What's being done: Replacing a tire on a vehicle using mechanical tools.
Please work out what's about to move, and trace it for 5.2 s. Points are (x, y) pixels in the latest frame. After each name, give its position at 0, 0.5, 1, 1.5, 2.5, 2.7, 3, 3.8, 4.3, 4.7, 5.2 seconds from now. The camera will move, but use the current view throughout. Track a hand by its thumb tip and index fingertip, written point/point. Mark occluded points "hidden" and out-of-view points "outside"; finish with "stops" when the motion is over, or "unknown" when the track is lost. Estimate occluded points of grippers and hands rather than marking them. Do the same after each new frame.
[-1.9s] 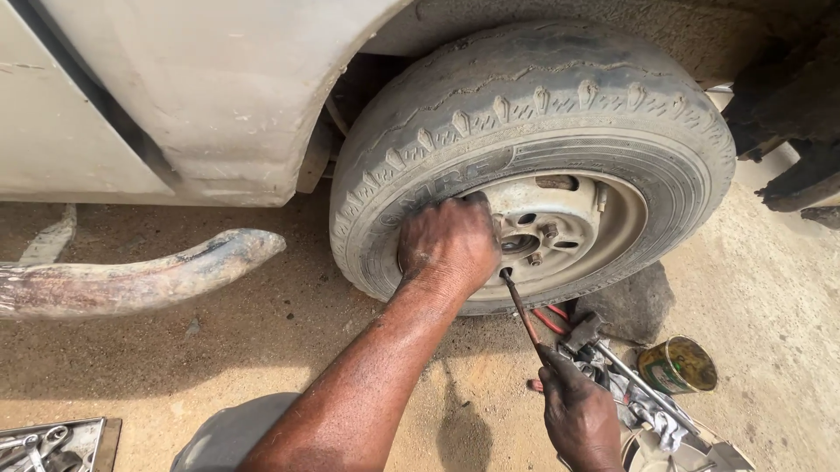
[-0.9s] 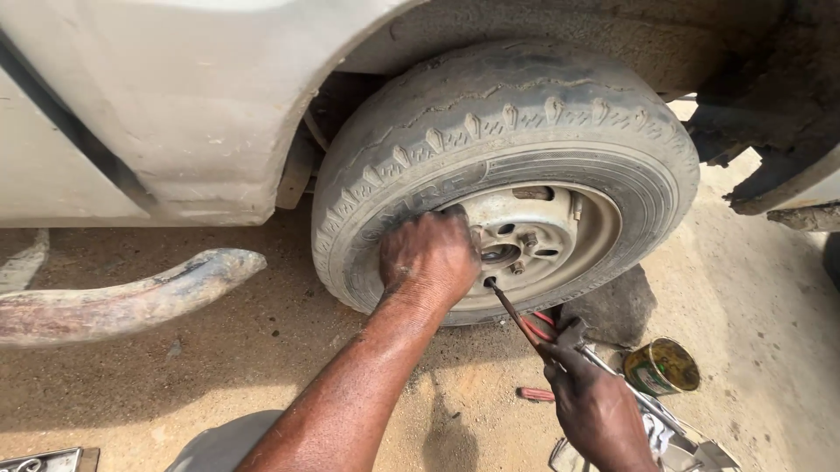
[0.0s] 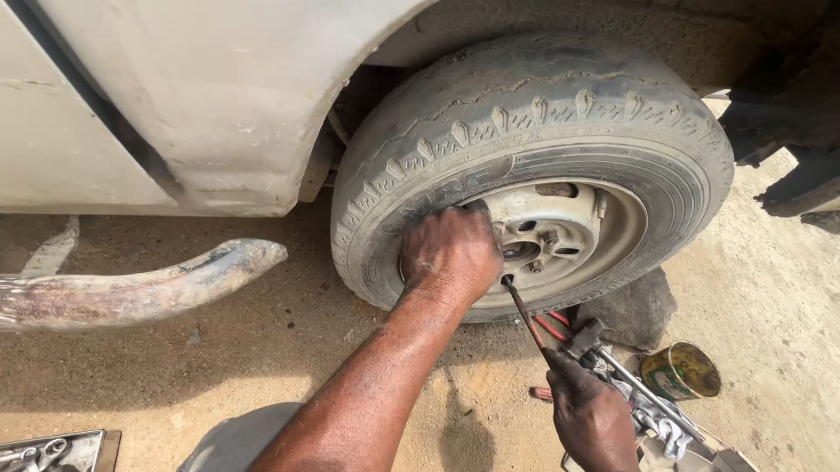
long screwdriver with reddish shaft: (534, 333) (532, 341) (540, 336) (547, 330) (540, 337) (544, 335) (531, 343) (536, 336) (541, 323) (543, 339) (554, 339)
wheel with worn tire and white rim: (525, 226) (523, 226) (520, 230) (520, 230) (528, 229) (517, 232) (520, 234) (522, 232) (539, 212) (548, 219) (548, 225)
left hand: (483, 239)/(468, 240) (477, 242)/(466, 249) (485, 237)/(463, 251) (488, 240)/(467, 249) (493, 240)/(474, 247) (482, 242)/(461, 250) (485, 246)/(467, 246) (490, 241)/(471, 245) (544, 167)/(529, 150) (623, 116)/(561, 14) (608, 121)/(538, 42)
right hand: (551, 376)/(552, 353) (546, 383)/(545, 361) (560, 373)/(556, 352) (566, 365)/(560, 349) (553, 368)/(553, 354) (559, 366)/(557, 354) (545, 380)/(544, 357) (554, 374)/(552, 353) (553, 357)/(553, 341) (556, 390)/(554, 354) (569, 385)/(565, 352)

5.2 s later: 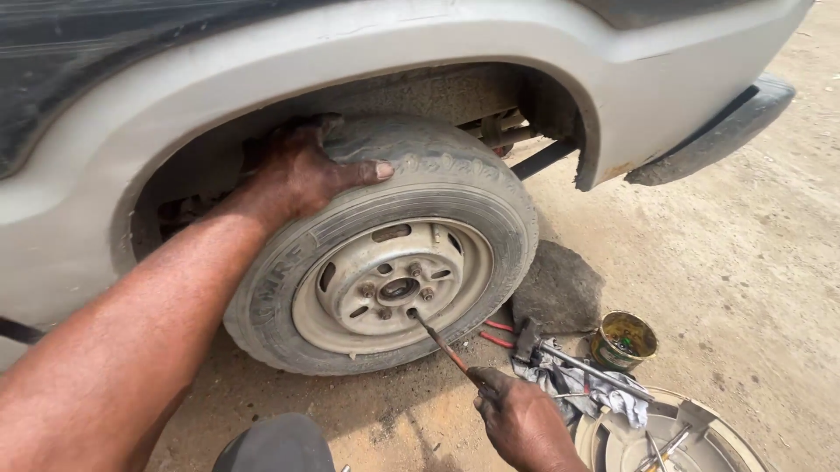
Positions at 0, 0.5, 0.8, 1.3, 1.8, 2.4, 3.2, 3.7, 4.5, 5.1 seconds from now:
wheel with worn tire and white rim: (392, 270) (389, 278) (393, 276) (389, 272) (394, 269) (394, 275) (378, 271) (379, 271) (374, 275) (366, 276)
left hand: (393, 174)/(331, 124) (395, 176)/(335, 124) (401, 177)/(340, 123) (354, 351)/(366, 291) (368, 304)/(334, 261) (374, 274)/(367, 258) (363, 265)/(326, 206) stops

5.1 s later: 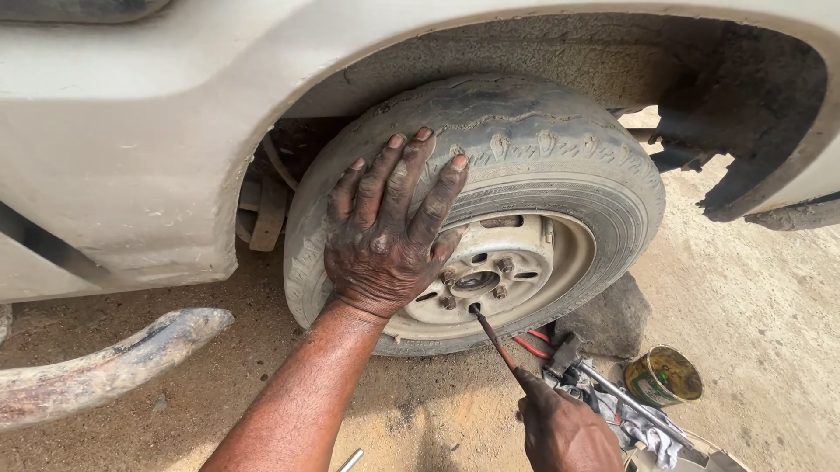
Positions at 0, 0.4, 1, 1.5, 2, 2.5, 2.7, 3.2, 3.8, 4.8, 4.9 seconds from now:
right hand: (524, 407)/(518, 370) (526, 398)/(521, 360) (538, 403)/(531, 369) (538, 396)/(530, 365) (521, 400)/(520, 365) (520, 415)/(517, 377) (534, 396)/(528, 367) (517, 404)/(518, 369) (530, 413)/(524, 374) (531, 402)/(527, 371) (529, 402)/(525, 372)

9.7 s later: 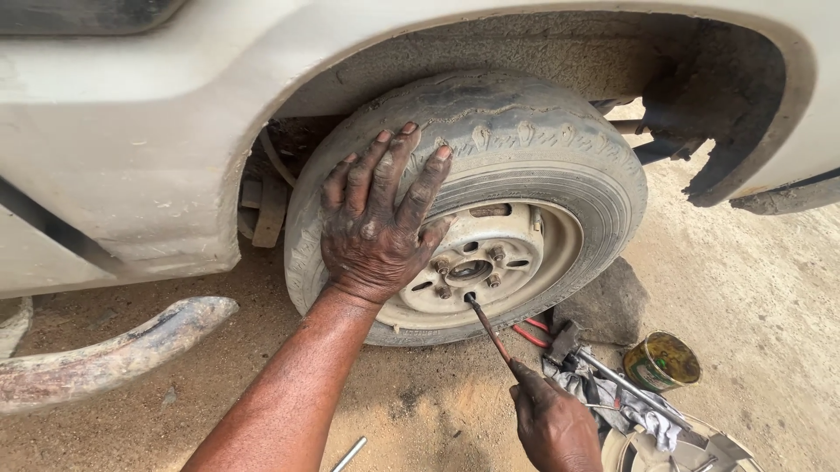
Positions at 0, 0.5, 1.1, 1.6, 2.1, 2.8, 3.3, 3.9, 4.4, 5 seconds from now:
left hand: (449, 228)/(443, 157) (445, 225)/(444, 159) (450, 230)/(444, 160) (448, 230)/(442, 160) (451, 227)/(439, 159) (438, 232)/(428, 167) (456, 225)/(453, 158) (441, 227)/(431, 162) stops

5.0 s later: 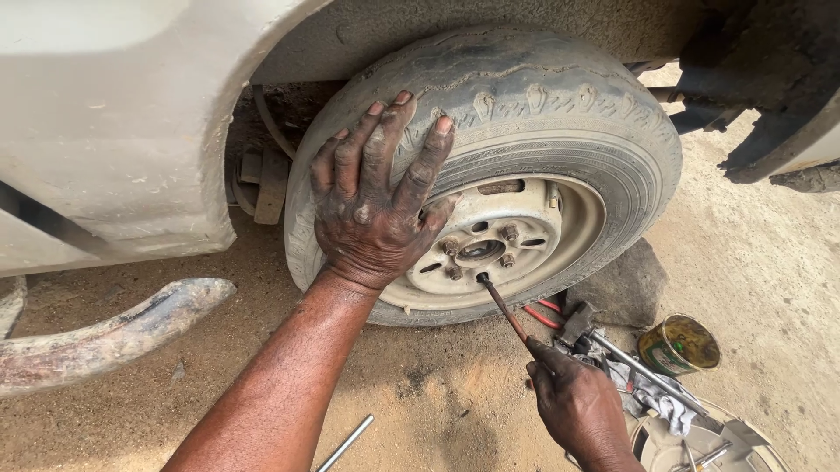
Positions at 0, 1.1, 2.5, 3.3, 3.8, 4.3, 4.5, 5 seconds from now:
long screwdriver with reddish shaft: (520, 330) (516, 328) (553, 356) hidden hidden hidden hidden hidden
wheel with worn tire and white rim: (482, 222) (476, 219) (492, 219) (473, 226) (476, 216) (478, 204) (468, 235) (485, 218)
left hand: (456, 202)/(443, 126) (465, 194)/(460, 121) (389, 234)/(323, 193) (385, 252)/(278, 257) (723, 359)/(721, 318) unknown
right hand: (528, 367)/(528, 338) (531, 365)/(529, 344) (579, 407)/(582, 392) (553, 196)/(660, 116) unknown

